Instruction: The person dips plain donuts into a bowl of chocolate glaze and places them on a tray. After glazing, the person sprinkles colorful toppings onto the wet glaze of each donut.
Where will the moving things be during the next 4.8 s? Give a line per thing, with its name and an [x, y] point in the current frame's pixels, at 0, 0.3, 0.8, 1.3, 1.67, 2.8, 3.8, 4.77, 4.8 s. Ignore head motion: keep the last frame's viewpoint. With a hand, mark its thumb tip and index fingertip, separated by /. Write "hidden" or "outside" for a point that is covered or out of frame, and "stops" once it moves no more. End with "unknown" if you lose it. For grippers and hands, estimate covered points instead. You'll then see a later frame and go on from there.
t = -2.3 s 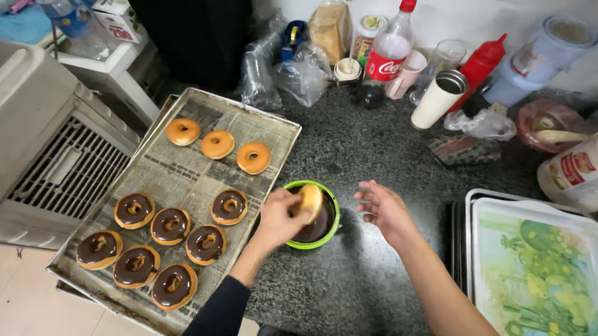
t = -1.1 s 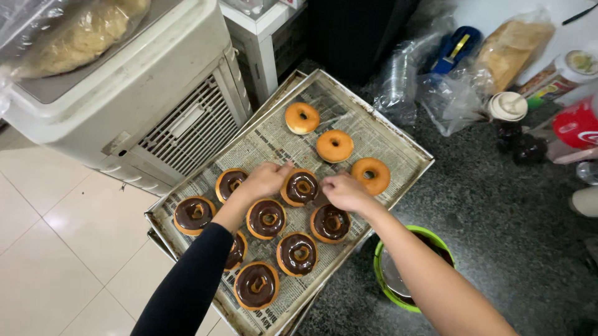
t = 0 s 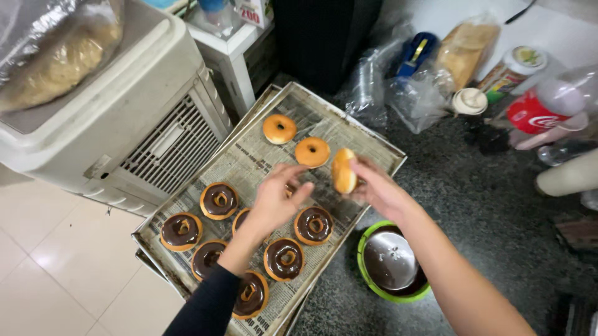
ring donut: [344, 171] [385, 203] [439, 254] [406, 271] [400, 272] [421, 268] [397, 252] [256, 162] [257, 164]
left hand: [312, 187]/[306, 167] [391, 240]/[378, 202] [456, 292]/[436, 259] [415, 298]/[404, 275] [405, 298]/[394, 278] [425, 294]/[415, 273] [382, 243]/[387, 244] [236, 140]/[239, 160] [238, 141]/[239, 163]
right hand: [352, 161]/[346, 159] [419, 187]/[376, 189] [470, 252]/[428, 239] [480, 261]/[466, 259] [477, 266]/[461, 265] [474, 265]/[458, 263] [472, 254]/[456, 244] [282, 160]/[279, 158] [282, 161]/[280, 160]

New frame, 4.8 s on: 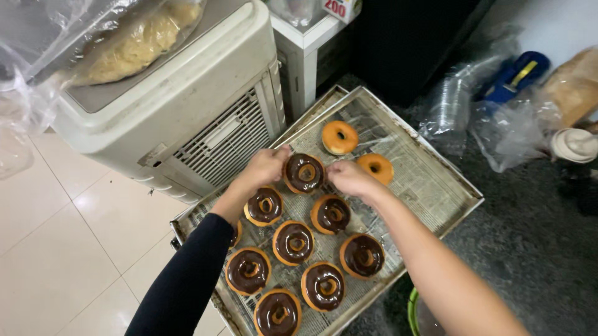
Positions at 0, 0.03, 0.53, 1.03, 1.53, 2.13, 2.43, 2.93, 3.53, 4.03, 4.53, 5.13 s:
ring donut: [304, 173] [303, 174] [299, 185] stops
ring donut: [375, 169] [375, 169] [365, 173] [369, 166] [452, 249] outside outside [446, 329] [448, 331] outside outside [445, 279]
left hand: [287, 146]/[285, 167] [288, 147]/[284, 169] [279, 151]/[275, 153] [319, 181]/[318, 170] [459, 269]/[447, 258] outside outside outside/[444, 334] outside/[441, 335] outside outside [415, 256]/[436, 263]
right hand: [331, 175]/[327, 171] [331, 176]/[327, 172] [351, 169]/[365, 139] [354, 184]/[378, 138] [475, 271]/[457, 225] outside/[561, 328] outside outside outside outside outside [492, 319]/[480, 285]

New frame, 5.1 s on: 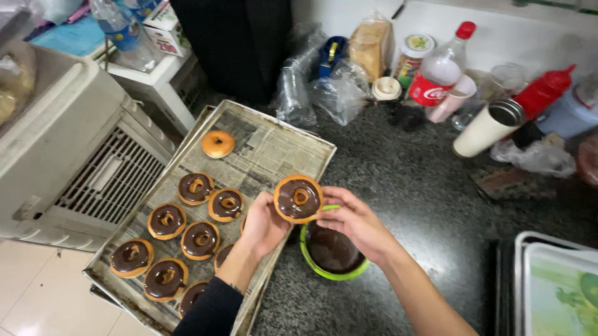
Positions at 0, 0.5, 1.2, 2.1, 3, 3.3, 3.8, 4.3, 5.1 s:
ring donut: [298, 199] [266, 171] [261, 182] stops
ring donut: [218, 144] [218, 144] [218, 143] [289, 146] [332, 228] [330, 239] [336, 244] [336, 246] [342, 238]
left hand: [276, 193]/[293, 192] [248, 158]/[251, 164] [207, 136]/[199, 138] [293, 165]/[279, 123] [343, 250]/[328, 232] [336, 262]/[328, 242] [339, 268]/[330, 253] [337, 268]/[330, 253] [350, 258]/[339, 238]
right hand: [333, 210]/[322, 192] [288, 178]/[287, 171] [285, 143]/[276, 137] [304, 137]/[281, 142] [383, 213]/[361, 218] [401, 213]/[385, 219] [398, 223]/[390, 226] [401, 222]/[388, 227] [406, 213]/[394, 218]

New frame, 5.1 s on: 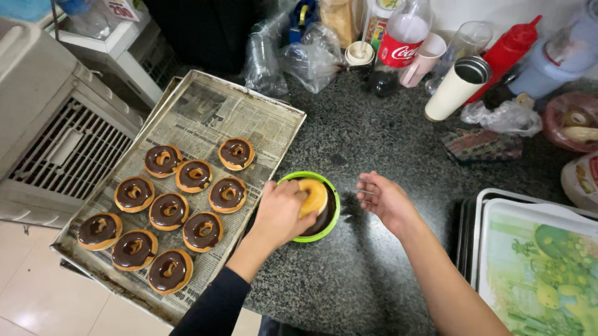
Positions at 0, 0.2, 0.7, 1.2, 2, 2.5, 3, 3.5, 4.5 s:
ring donut: [309, 197] [310, 202] [259, 163] [208, 121] [197, 127] stops
green bowl of chocolate glaze: [307, 207] [307, 207] [307, 207] [307, 207] [307, 207] [307, 207] [313, 197] [511, 121] outside
left hand: [316, 215]/[306, 197] [316, 214]/[306, 200] [235, 163]/[255, 154] [179, 118]/[189, 117] [179, 111]/[174, 103] [241, 152]/[241, 145] [303, 180]/[303, 176] [485, 168]/[531, 174] [464, 59]/[469, 69]
right hand: [373, 173]/[363, 178] [369, 172]/[359, 176] [293, 164]/[283, 154] [230, 118]/[224, 111] [236, 113]/[233, 112] [337, 164]/[340, 172] [336, 206]/[333, 205] [530, 147]/[522, 147] outside

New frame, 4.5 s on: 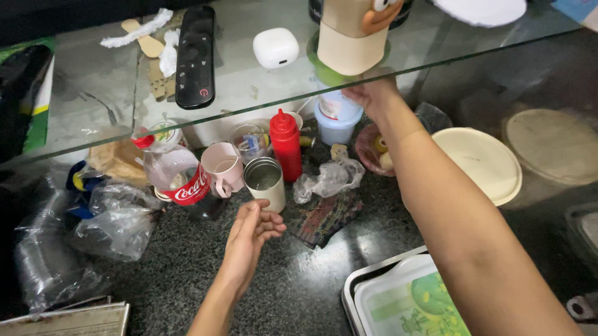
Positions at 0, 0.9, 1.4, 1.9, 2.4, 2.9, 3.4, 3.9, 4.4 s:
green bowl of chocolate glaze: [348, 58] [354, 78] stops
clear jar of sprinkles: [168, 145] [168, 145] [168, 145] [143, 170] [103, 208] [35, 275] outside outside outside
white jar lid: [163, 133] [163, 133] [163, 133] [138, 158] [97, 196] [27, 264] outside outside outside
left hand: [253, 206]/[268, 204] outside [99, 273]/[87, 249] [185, 134]/[174, 119] [171, 130]/[158, 118] [68, 282]/outside outside outside outside
right hand: [360, 58]/[352, 63] [211, 312]/outside [187, 261]/[165, 265] [166, 213]/[146, 219] [170, 227]/[153, 231] [141, 298]/[158, 266] outside outside outside

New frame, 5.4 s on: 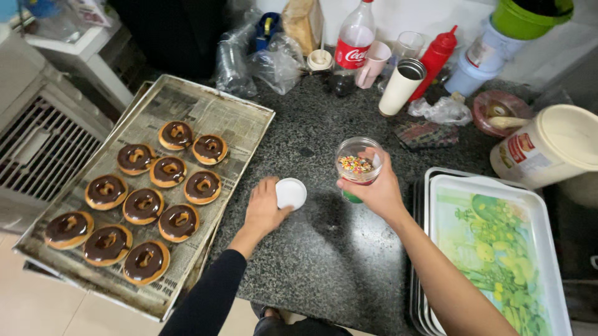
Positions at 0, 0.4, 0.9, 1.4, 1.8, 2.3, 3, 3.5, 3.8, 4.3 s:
clear jar of sprinkles: [358, 168] [288, 186] [227, 235] [205, 253] [197, 250] [199, 246] [196, 256] [191, 268] [190, 264] [196, 253]
left hand: [291, 206]/[276, 179] [238, 191]/[228, 205] [216, 252]/[213, 239] [199, 267]/[200, 260] [133, 262]/[135, 254] [126, 254]/[129, 248] [117, 267]/[123, 257] [187, 282]/[184, 280] [151, 272]/[155, 262] [127, 275]/[132, 266]
right hand: [341, 185]/[370, 150] [283, 216]/[290, 165] [229, 262]/[213, 212] [203, 283]/[191, 229] [189, 284]/[187, 230] [187, 281]/[190, 228] [183, 290]/[185, 237] [190, 300]/[171, 248] [187, 296]/[178, 243] [190, 290]/[189, 238]

